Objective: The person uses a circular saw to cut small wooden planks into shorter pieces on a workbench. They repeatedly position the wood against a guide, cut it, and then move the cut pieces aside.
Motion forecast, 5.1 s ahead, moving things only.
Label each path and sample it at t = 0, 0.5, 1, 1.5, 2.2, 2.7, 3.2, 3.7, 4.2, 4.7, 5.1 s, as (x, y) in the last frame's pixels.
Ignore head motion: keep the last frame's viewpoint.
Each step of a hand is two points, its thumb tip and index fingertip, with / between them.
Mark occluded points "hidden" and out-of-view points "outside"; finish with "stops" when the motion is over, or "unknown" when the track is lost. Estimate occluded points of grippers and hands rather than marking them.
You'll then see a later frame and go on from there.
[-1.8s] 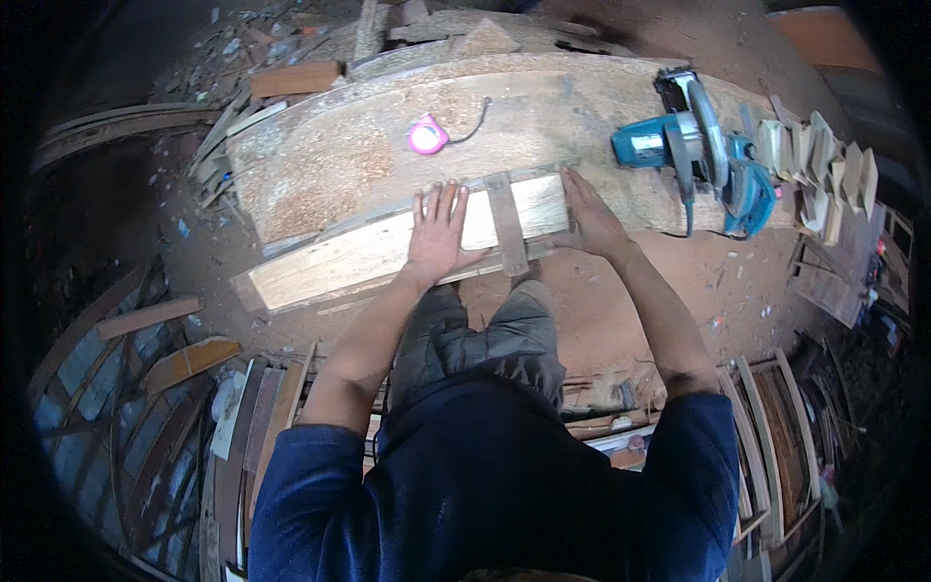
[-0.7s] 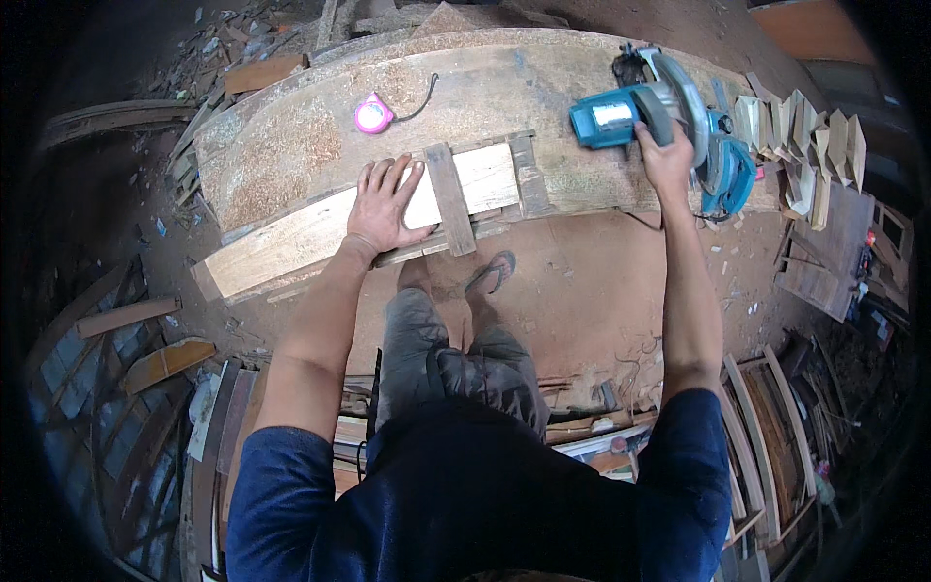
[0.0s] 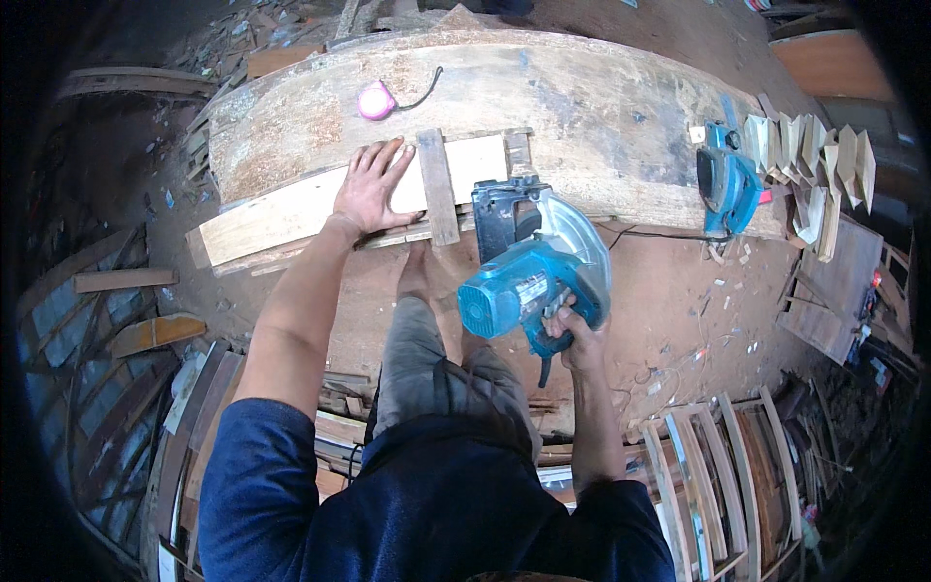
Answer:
teal circular saw: (541, 274) (523, 267) (517, 256) (516, 247) (515, 231) (510, 215) (509, 202) (511, 194) (510, 183) (503, 133) (654, 117)
right hand: (562, 312)/(568, 302) (542, 306)/(550, 297) (541, 298)/(548, 285) (541, 288)/(548, 275) (544, 268)/(548, 257) (545, 253)/(547, 239) (545, 240)/(549, 226) (542, 233)/(544, 218) (543, 219)/(546, 208) (538, 173)/(541, 154) (653, 149)/(658, 141)

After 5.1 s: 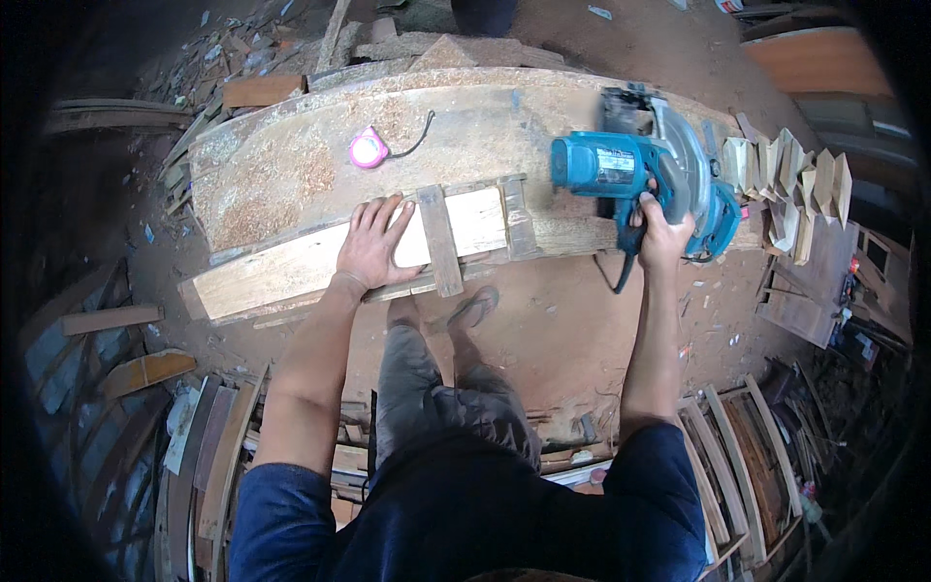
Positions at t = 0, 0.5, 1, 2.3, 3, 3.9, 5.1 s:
teal circular saw: (643, 163) (655, 178) (655, 178) (658, 220) (609, 238) (622, 177) (622, 177)
teal electric planer: (719, 218) (719, 218) (719, 218) (719, 218) (719, 218) (709, 193) (738, 234)
right hand: (642, 197)/(647, 187) (543, 234)/(556, 214) (533, 234)/(536, 230) (637, 251)/(656, 245) (579, 272)/(601, 257) (711, 211)/(720, 212) (683, 174)/(680, 170)

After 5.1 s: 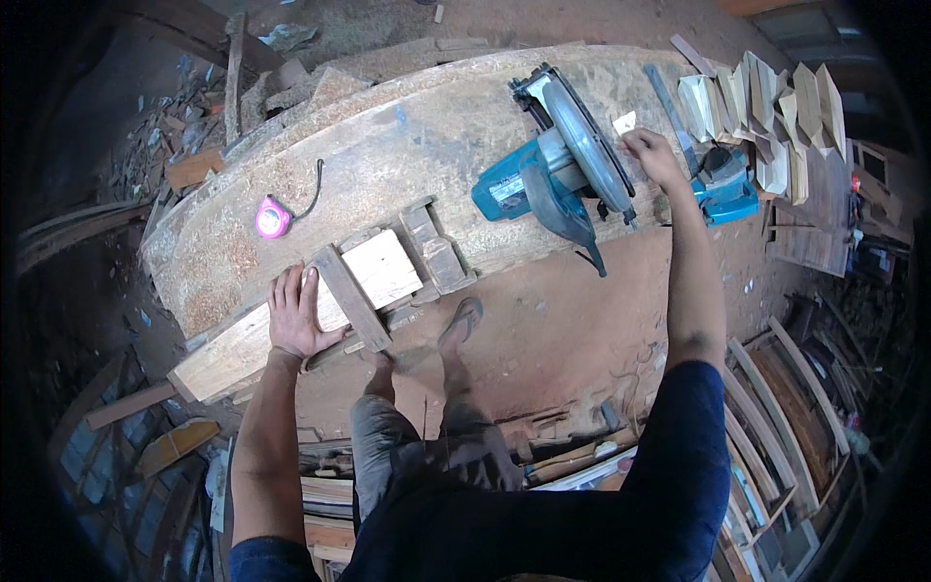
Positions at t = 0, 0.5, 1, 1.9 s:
teal circular saw: (559, 163) (559, 163) (552, 159) (579, 143)
left hand: (346, 326)/(311, 270) (352, 330)/(318, 269) (354, 326)/(326, 267) (327, 343)/(291, 286)
right hand: (634, 136)/(631, 131) (584, 201)/(593, 179) (539, 214)/(572, 191) (363, 303)/(429, 241)

